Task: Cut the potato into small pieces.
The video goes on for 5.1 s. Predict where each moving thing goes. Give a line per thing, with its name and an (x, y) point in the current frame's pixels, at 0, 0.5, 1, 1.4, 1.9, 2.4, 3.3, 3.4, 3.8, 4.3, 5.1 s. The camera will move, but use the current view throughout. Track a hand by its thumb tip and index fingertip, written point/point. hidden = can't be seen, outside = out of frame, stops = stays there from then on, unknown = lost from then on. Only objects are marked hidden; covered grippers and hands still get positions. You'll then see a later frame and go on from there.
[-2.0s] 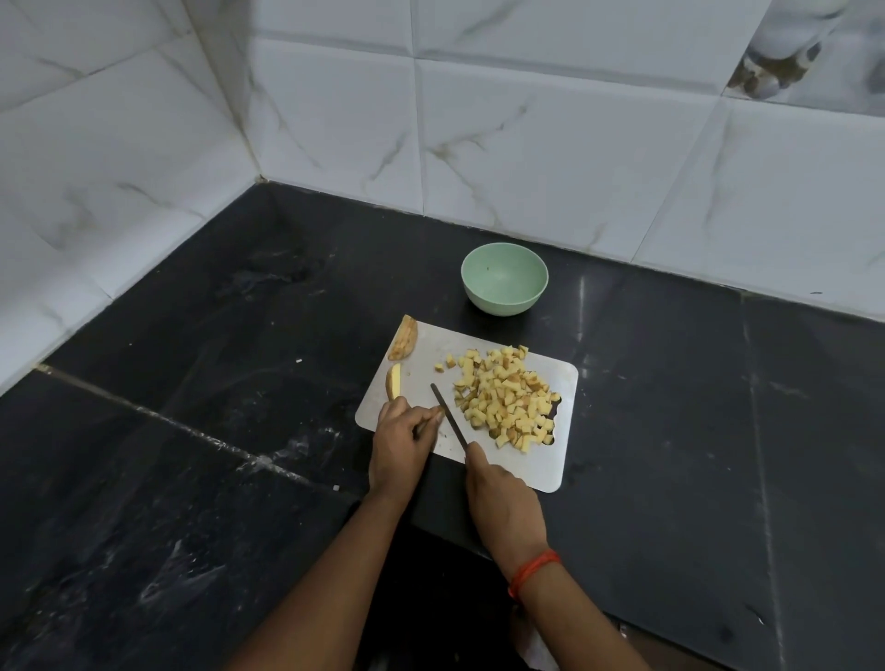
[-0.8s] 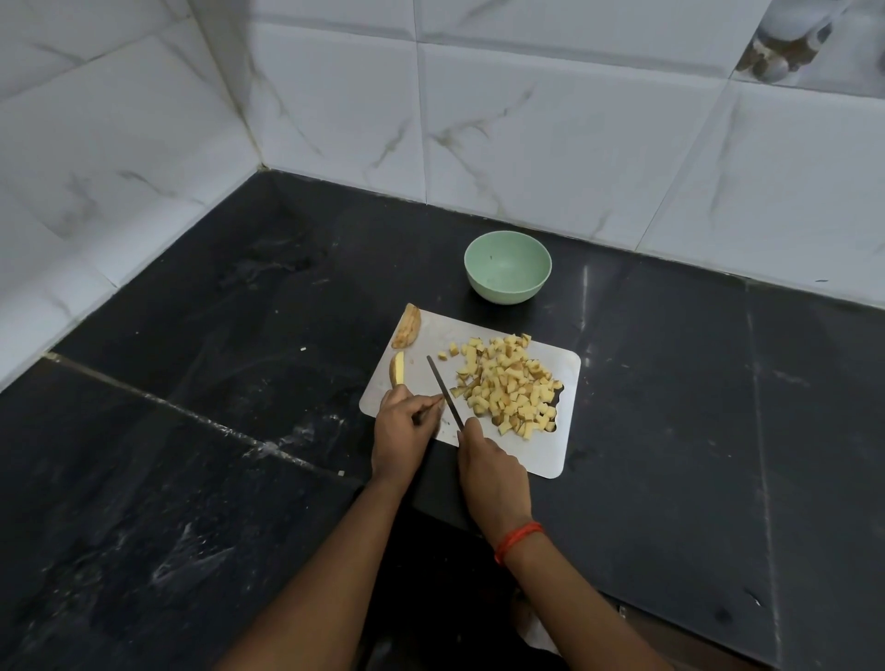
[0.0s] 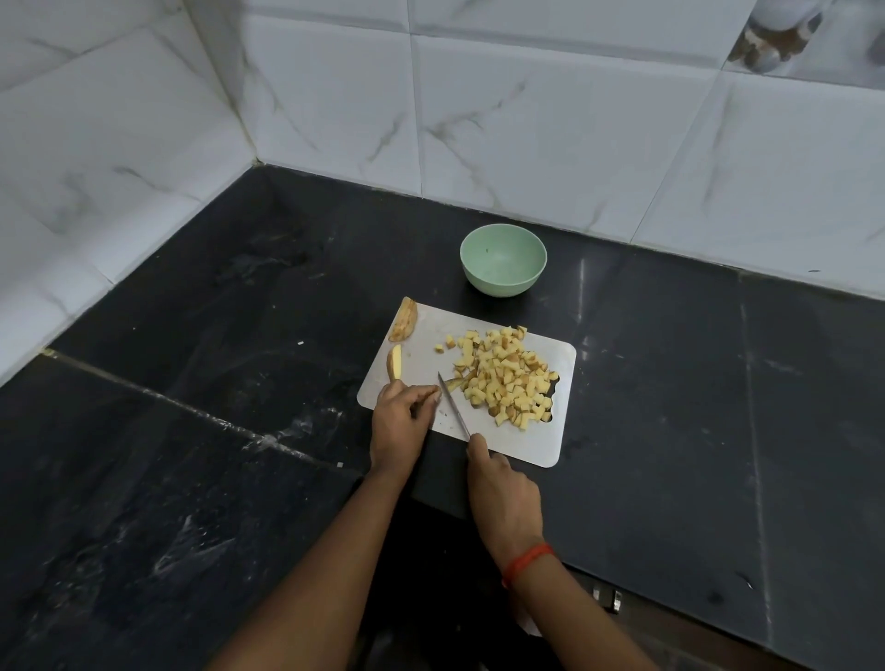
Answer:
kitchen knife: (458, 415) (453, 403) (448, 402) (460, 421) (448, 403) (453, 428) (444, 411) (452, 427) (452, 414) (447, 415) (475, 405)
left hand: (436, 395)/(433, 388) (434, 398)/(432, 389) (434, 396)/(433, 390) (433, 397)/(431, 390) (433, 397)/(434, 394) (433, 396)/(431, 392) (430, 400)/(428, 394) (430, 399)/(427, 393) (429, 400)/(426, 396) (427, 401)/(429, 395) (423, 409)/(422, 400)
right hand: (481, 464)/(476, 448) (464, 438)/(474, 438) (463, 442)/(465, 431) (477, 472)/(479, 463) (460, 438)/(470, 442) (472, 483)/(472, 459) (461, 452)/(461, 441) (472, 472)/(470, 458) (461, 449)/(473, 455) (459, 442)/(469, 443) (488, 438)/(499, 447)

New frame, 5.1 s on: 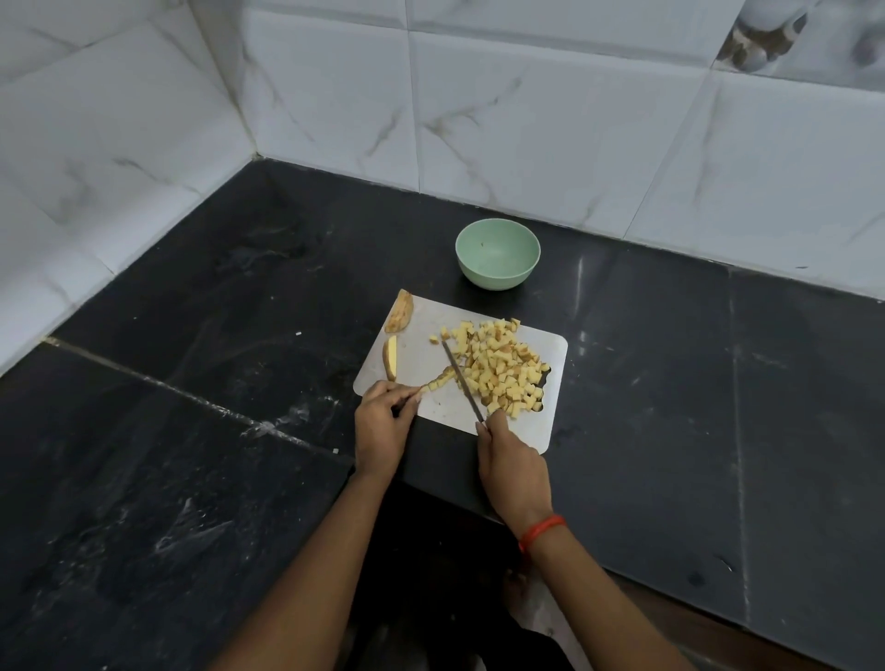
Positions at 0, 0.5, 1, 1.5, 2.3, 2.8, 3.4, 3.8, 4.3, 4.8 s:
kitchen knife: (467, 393) (431, 392) (459, 405) (489, 378) (479, 393) (473, 382) (475, 383) (474, 383) (472, 384) (445, 379)
potato slice with skin: (390, 357) (390, 357) (390, 357) (390, 357) (391, 358) (417, 378) (401, 394) (406, 393) (436, 385) (433, 384)
left hand: (417, 397)/(417, 389) (419, 396)/(418, 391) (421, 391)/(415, 385) (442, 380)/(442, 365) (363, 377)/(399, 350) (410, 380)/(418, 370) (404, 366)/(389, 341) (396, 399)/(402, 384) (448, 396)/(433, 372) (428, 393)/(427, 379)
right hand: (480, 425)/(490, 434) (447, 441)/(450, 430) (471, 443)/(483, 455) (500, 413)/(504, 425) (489, 417)/(489, 431) (483, 418)/(487, 429) (485, 418)/(488, 428) (484, 418)/(488, 426) (483, 418)/(489, 426) (453, 408)/(461, 403)

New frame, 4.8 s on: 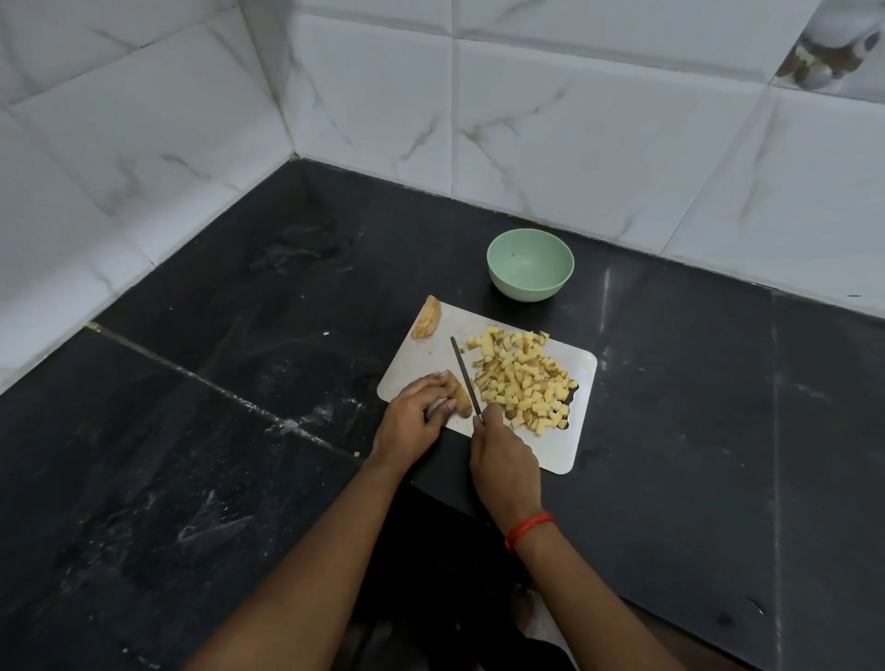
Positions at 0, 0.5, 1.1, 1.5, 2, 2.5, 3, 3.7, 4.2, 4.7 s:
kitchen knife: (470, 390) (465, 394) (470, 408) (468, 408) (457, 383) (475, 458) (519, 388) (512, 389) (479, 393) (476, 402)
potato slice with skin: (458, 394) (456, 395) (458, 397) (457, 396) (455, 390) (441, 387) (437, 386) (424, 360) stops
left hand: (452, 403)/(451, 389) (454, 406)/(453, 392) (453, 401)/(454, 399) (454, 402)/(453, 403) (452, 402)/(453, 394) (441, 394)/(440, 390) (431, 396)/(444, 380) (452, 393)/(458, 386) (458, 403)/(449, 396) (458, 402)/(451, 392)
right hand: (477, 420)/(485, 416) (477, 433)/(477, 427) (492, 452)/(489, 440) (494, 458)/(485, 437) (472, 420)/(465, 398) (501, 535)/(492, 503) (523, 424)/(523, 432) (518, 425)/(519, 432) (493, 426)/(497, 425) (489, 433)/(495, 428)

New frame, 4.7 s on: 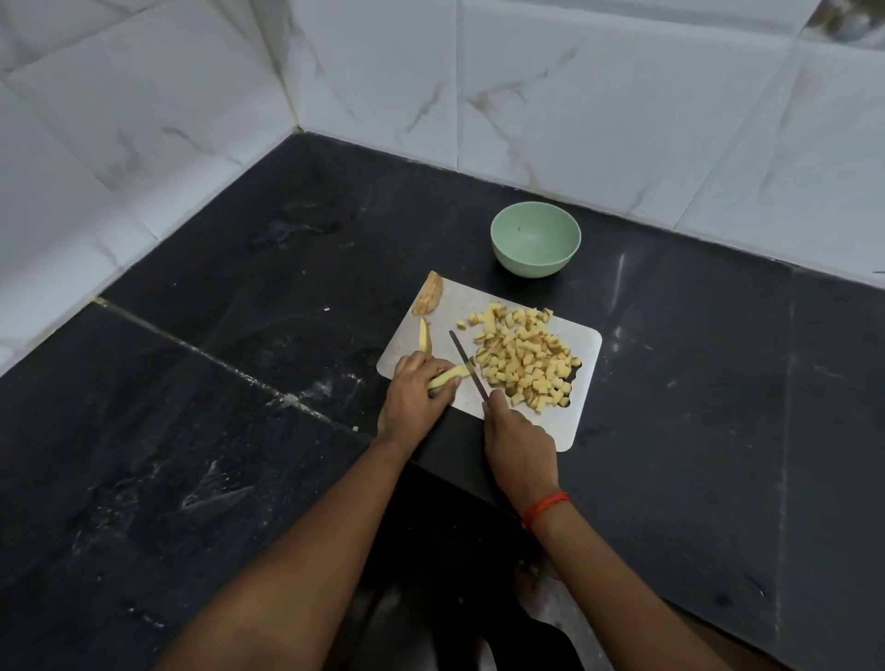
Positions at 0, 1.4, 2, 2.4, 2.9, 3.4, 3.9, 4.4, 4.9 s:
right hand: (488, 409)/(495, 404) (491, 438)/(494, 432) (485, 437)/(485, 420) (484, 435)/(490, 432) (480, 433)/(480, 422) (479, 419)/(488, 418) (473, 418)/(481, 416) (489, 445)/(488, 421) (475, 429)/(486, 433)

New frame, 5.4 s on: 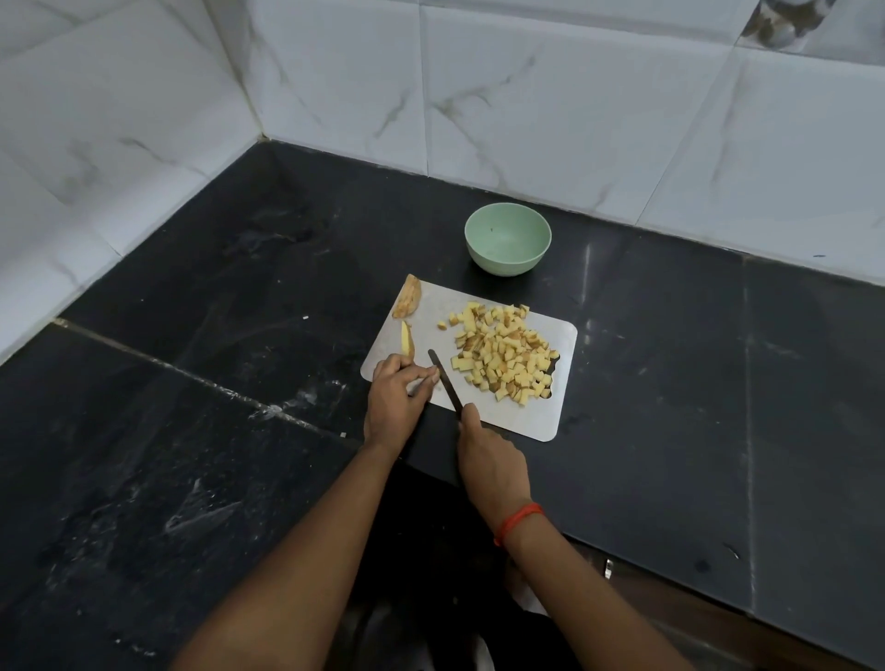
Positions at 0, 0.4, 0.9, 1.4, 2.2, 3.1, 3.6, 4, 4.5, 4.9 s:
kitchen knife: (451, 392) (452, 386) (453, 400) (515, 349) (510, 350) (447, 363) (457, 390) (443, 364) (440, 369) (440, 373)
potato slice with skin: (407, 339) (407, 339) (407, 339) (407, 339) (404, 352) (430, 363) stops
left hand: (435, 375)/(431, 372) (430, 377)/(428, 373) (431, 373)/(428, 375) (443, 373)/(441, 351) (395, 358)/(409, 347) (430, 361)/(427, 356) stops
right hand: (467, 431)/(468, 420) (460, 421)/(470, 424) (473, 437)/(477, 432) (521, 385)/(522, 392) (517, 386)/(521, 391) (458, 396)/(464, 395) (473, 434)/(475, 425) (457, 403)/(460, 400) (457, 426)/(456, 405) (461, 421)/(455, 401)

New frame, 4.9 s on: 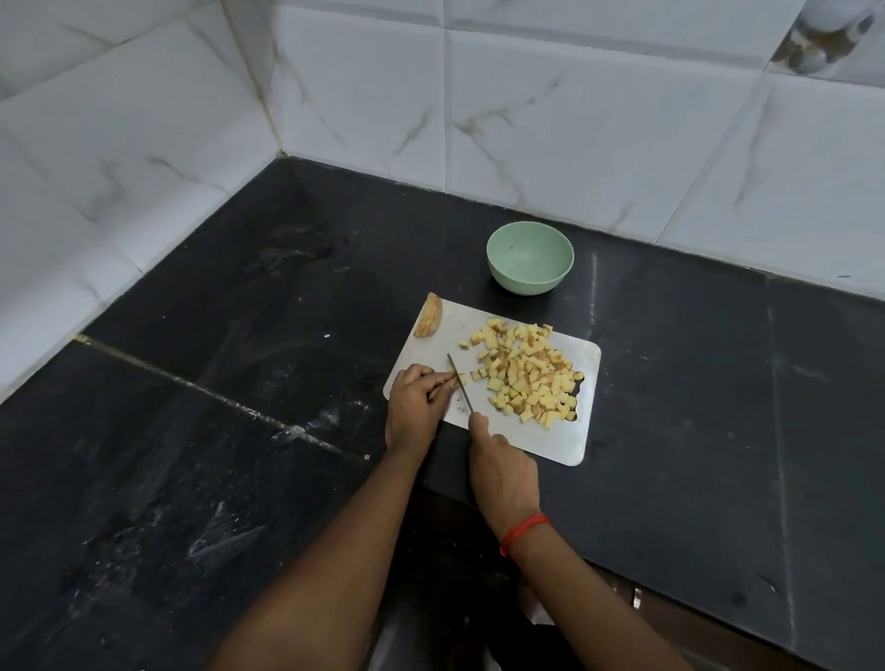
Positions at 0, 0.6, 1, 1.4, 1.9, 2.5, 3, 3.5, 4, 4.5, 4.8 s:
kitchen knife: (465, 394) (466, 392) (468, 402) (467, 389) (464, 394) (462, 385) (473, 414) (459, 393) (471, 421) (506, 371) (506, 370)
left hand: (452, 381)/(448, 374) (452, 383)/(450, 376) (453, 380)/(449, 375) (444, 384)/(445, 379) (448, 380)/(447, 376) (444, 382)/(443, 377) (446, 382)/(443, 377) (444, 387)/(441, 371) (445, 385)/(431, 368) (469, 373)/(464, 343) (442, 319)/(428, 298)
right hand: (486, 444)/(480, 423) (480, 442)/(485, 429) (488, 451)/(485, 432) (482, 431)/(484, 420) (479, 435)/(483, 427) (480, 435)/(483, 428) (494, 464)/(493, 446) (468, 427)/(475, 423) (489, 468)/(490, 457) (510, 408)/(515, 409) (511, 409)/(515, 410)

